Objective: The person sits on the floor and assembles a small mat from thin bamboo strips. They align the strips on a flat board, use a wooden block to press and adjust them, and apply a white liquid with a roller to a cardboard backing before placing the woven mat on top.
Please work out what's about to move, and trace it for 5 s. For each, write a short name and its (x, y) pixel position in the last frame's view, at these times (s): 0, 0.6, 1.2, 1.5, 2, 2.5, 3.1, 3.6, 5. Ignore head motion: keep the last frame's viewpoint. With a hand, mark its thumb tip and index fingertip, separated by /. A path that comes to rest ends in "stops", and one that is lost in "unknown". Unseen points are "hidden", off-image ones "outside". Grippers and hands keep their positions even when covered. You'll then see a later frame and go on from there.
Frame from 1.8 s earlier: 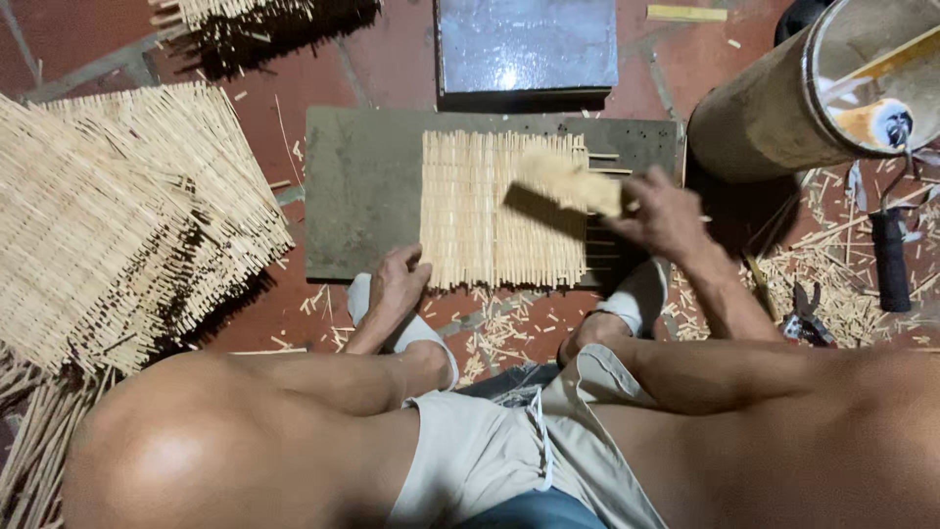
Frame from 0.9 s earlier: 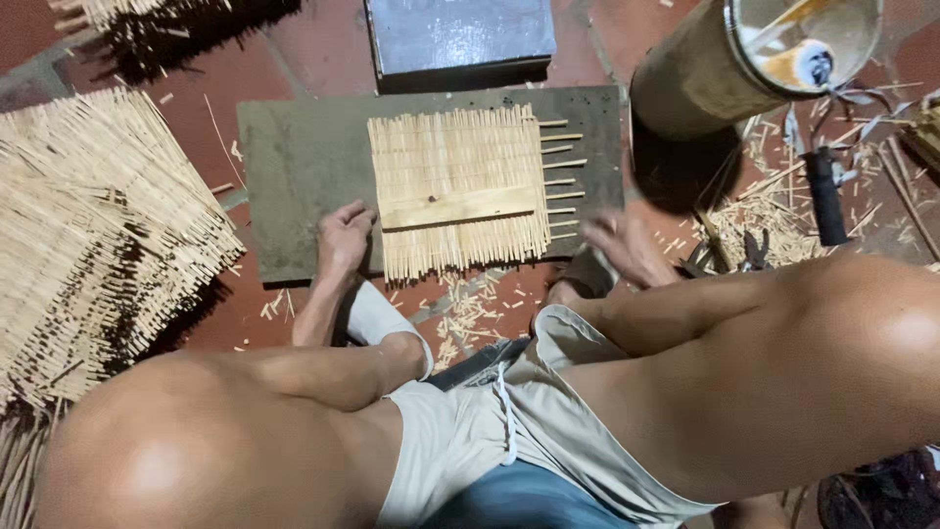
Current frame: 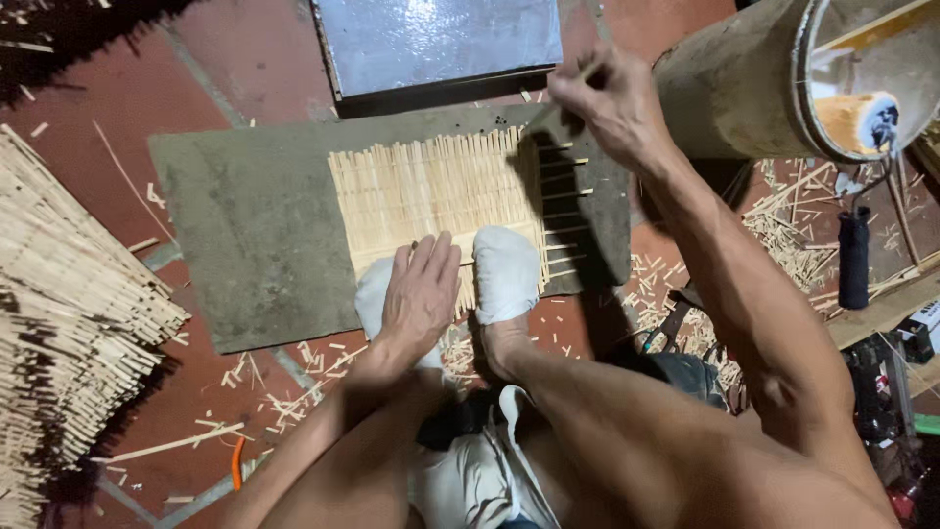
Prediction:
flat wooden block: (448, 250) (448, 250) (448, 250) (448, 250) (448, 250) (448, 250) (448, 250) (448, 250) (378, 204)
thin bamboo stick tool: (561, 97) (519, 95) (468, 96) (462, 100) (422, 95) (423, 91) (386, 87) (384, 93) (614, 213)
left hand: (456, 278)/(454, 243) (446, 292)/(455, 251) (450, 295)/(453, 257) (451, 302)/(455, 256) (457, 306)/(458, 251) (455, 302)/(462, 245) (455, 305)/(462, 247) (451, 299)/(462, 247) (380, 205)/(376, 192)
right hand: (558, 87)/(568, 89) (513, 79)/(518, 74) (469, 84)/(471, 81) (461, 80)/(461, 77) (421, 79)/(419, 74) (424, 82)/(420, 78) (388, 75)/(388, 71) (389, 77)/(388, 74) (613, 173)/(621, 154)

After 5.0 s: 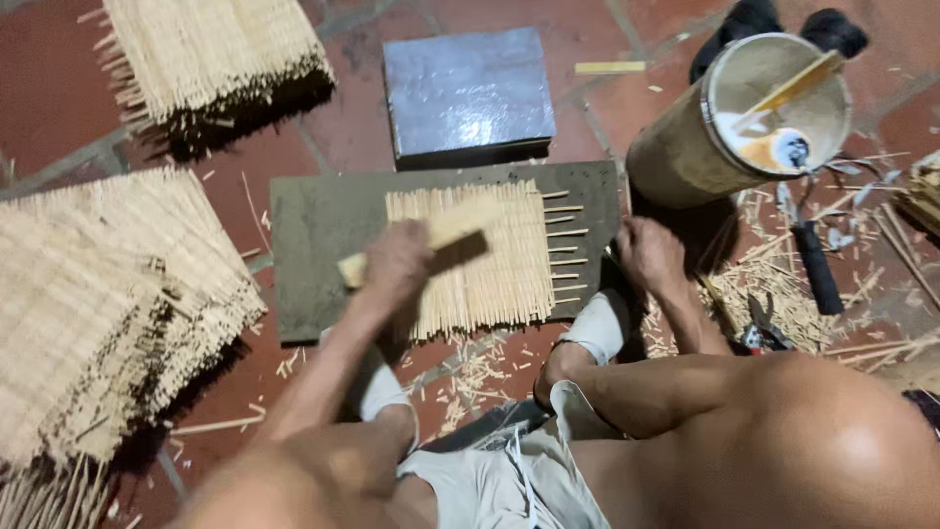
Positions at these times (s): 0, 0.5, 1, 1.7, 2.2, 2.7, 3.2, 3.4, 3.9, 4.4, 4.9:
flat wooden block: (420, 241) (323, 239) (320, 245) (316, 253) stops
thin bamboo stick tool: (617, 262) (627, 283) stops
glue-coated cardboard sheet: (468, 91) (468, 91) (466, 88) (434, 25) (471, 171) (478, 275) (469, 258) (468, 253) (464, 249) (458, 246) (452, 243)
left hand: (423, 252)/(421, 241) (343, 187)/(343, 184) (391, 146)/(398, 136) (322, 115)/(323, 74) (322, 210)/(344, 210) (361, 316)/(356, 301) (376, 301)/(372, 290) (387, 291)/(388, 278) (410, 293)/(415, 277) (408, 289)/(414, 263) (399, 285)/(403, 242)
right hand: (619, 235)/(625, 220) (575, 100)/(573, 97) (563, 102)/(548, 97) (564, 102)/(547, 65) (608, 217)/(581, 204) (586, 314)/(567, 295) (579, 313)/(565, 286) (573, 303)/(567, 275) (579, 297)/(582, 255) (593, 297)/(582, 256) (590, 284)/(575, 243)

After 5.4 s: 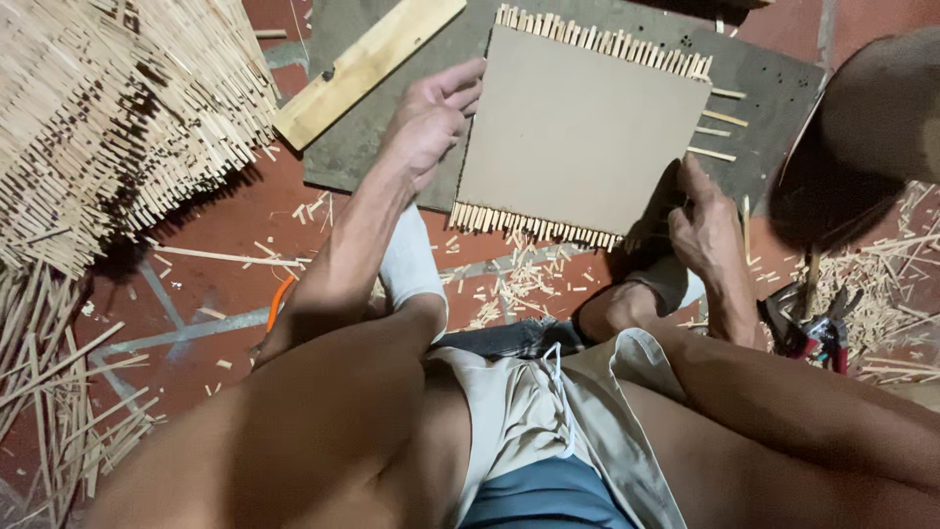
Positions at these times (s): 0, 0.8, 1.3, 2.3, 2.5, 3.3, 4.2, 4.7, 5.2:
glue-coated cardboard sheet: (580, 131) (575, 145) (572, 154) (536, 161) (538, 160) (537, 164) (567, 159) (557, 166) (588, 141)
left hand: (459, 135)/(479, 61) (446, 146)/(463, 65) (448, 162)/(466, 81) (400, 220)/(402, 171) (395, 222)/(392, 173) (398, 221)/(401, 172) (433, 202)/(440, 166) (412, 230)/(426, 177) (461, 218)/(457, 188)
right hand: (684, 216)/(691, 152) (670, 219)/(678, 165) (657, 235)/(677, 176) (646, 271)/(646, 233) (647, 268)/(653, 231) (620, 269)/(623, 251) (641, 265)/(642, 245) (663, 251)/(662, 241) (664, 232)/(675, 226)

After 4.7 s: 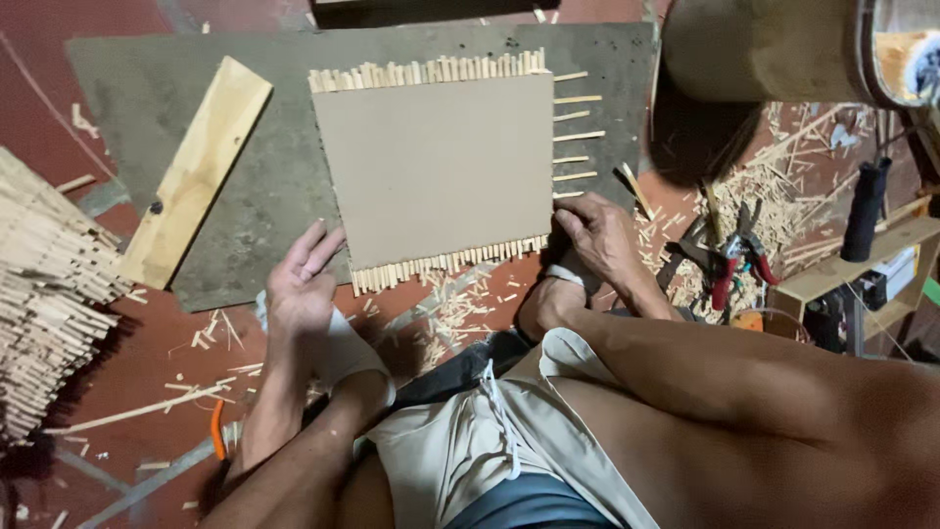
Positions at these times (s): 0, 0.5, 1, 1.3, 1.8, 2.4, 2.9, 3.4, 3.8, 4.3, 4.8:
glue-coated cardboard sheet: (439, 170) (436, 143) (442, 146) (441, 142) (439, 142) (439, 161) (440, 167) (439, 159) (442, 166) stops
left hand: (324, 282)/(318, 226) (359, 261)/(342, 236) (359, 258)/(354, 243) (355, 255)/(353, 238) (360, 263)/(353, 238) (360, 269)/(352, 248) (356, 267)/(347, 252) (357, 258)/(349, 244) (360, 265)/(352, 259) (354, 270)/(346, 258) (352, 264)/(348, 256)
right hand: (565, 215)/(562, 206) (562, 196)/(571, 186) (566, 193)/(571, 186) (564, 189)/(567, 184) (567, 195)/(570, 187) (547, 232)/(552, 189) (540, 227)/(544, 193) (540, 220)/(544, 188) (541, 229)/(546, 197) (537, 236)/(543, 205) (537, 227)/(541, 197)

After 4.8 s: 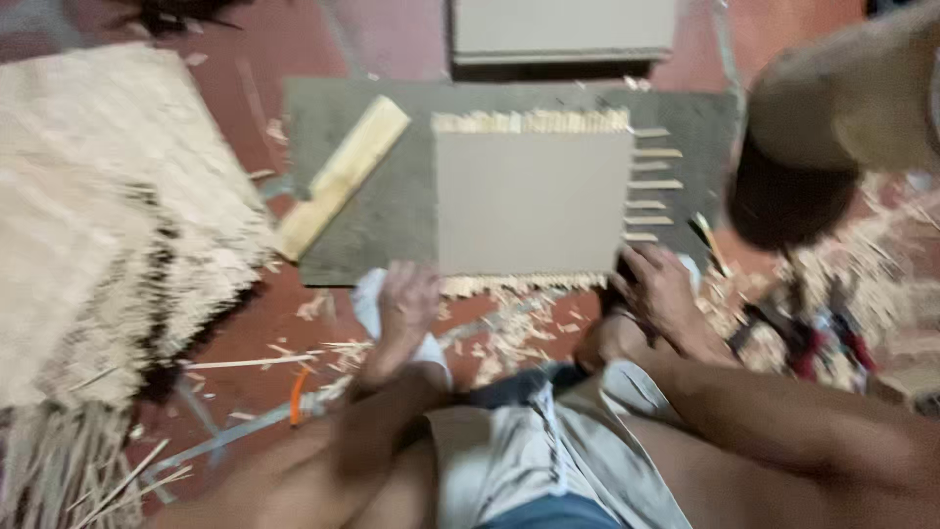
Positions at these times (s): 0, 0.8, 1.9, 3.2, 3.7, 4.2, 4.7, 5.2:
woven bamboo mat: (51, 279) (51, 279) (51, 279) (51, 279) (51, 279) (51, 279) (51, 279) outside
left hand: (435, 284)/(434, 277) (429, 299)/(421, 289) (456, 271)/(464, 236) (489, 241)/(489, 193) (461, 235)/(456, 216) (310, 278)/(309, 287) (130, 293)/(116, 310) (107, 303)/(68, 298)
right hand: (612, 277)/(620, 248) (627, 265)/(619, 246) (551, 255)/(536, 223) (545, 225)/(542, 184) (627, 194)/(627, 158) (636, 256)/(630, 247) (621, 250)/(622, 264) (617, 247)/(611, 231)

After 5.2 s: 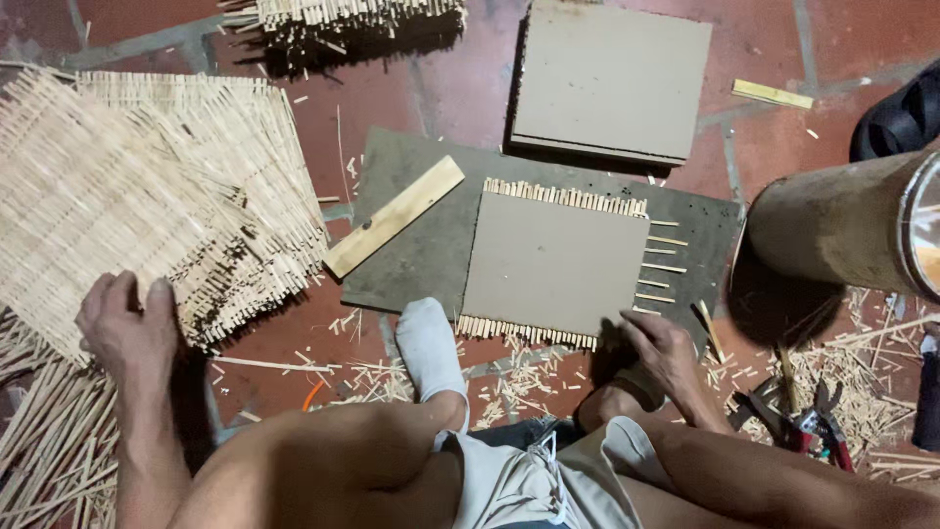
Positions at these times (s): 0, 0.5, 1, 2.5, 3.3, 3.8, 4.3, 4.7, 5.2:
flat wooden block: (394, 216) (394, 216) (394, 216) hidden hidden hidden (382, 220) (367, 222) (329, 237)
woven bamboo mat: (91, 217) (83, 219) (53, 201) (468, 198) (492, 223) (529, 177) (588, 117) stops
left hand: (164, 292)/(132, 282) (75, 307)/(73, 322) outside (377, 225)/(380, 190) (398, 205)/(406, 203) (433, 159)/(429, 128) (407, 221)/(386, 181) (386, 238)/(370, 207) (358, 249)/(338, 203)
right hand: (625, 328)/(622, 313) (558, 283)/(552, 262) (563, 277)/(557, 246) (571, 244)/(568, 247) (589, 271)/(589, 268) (617, 241)/(612, 234) (647, 178)/(647, 178) (669, 210)/(668, 204) (716, 370)/(720, 364)

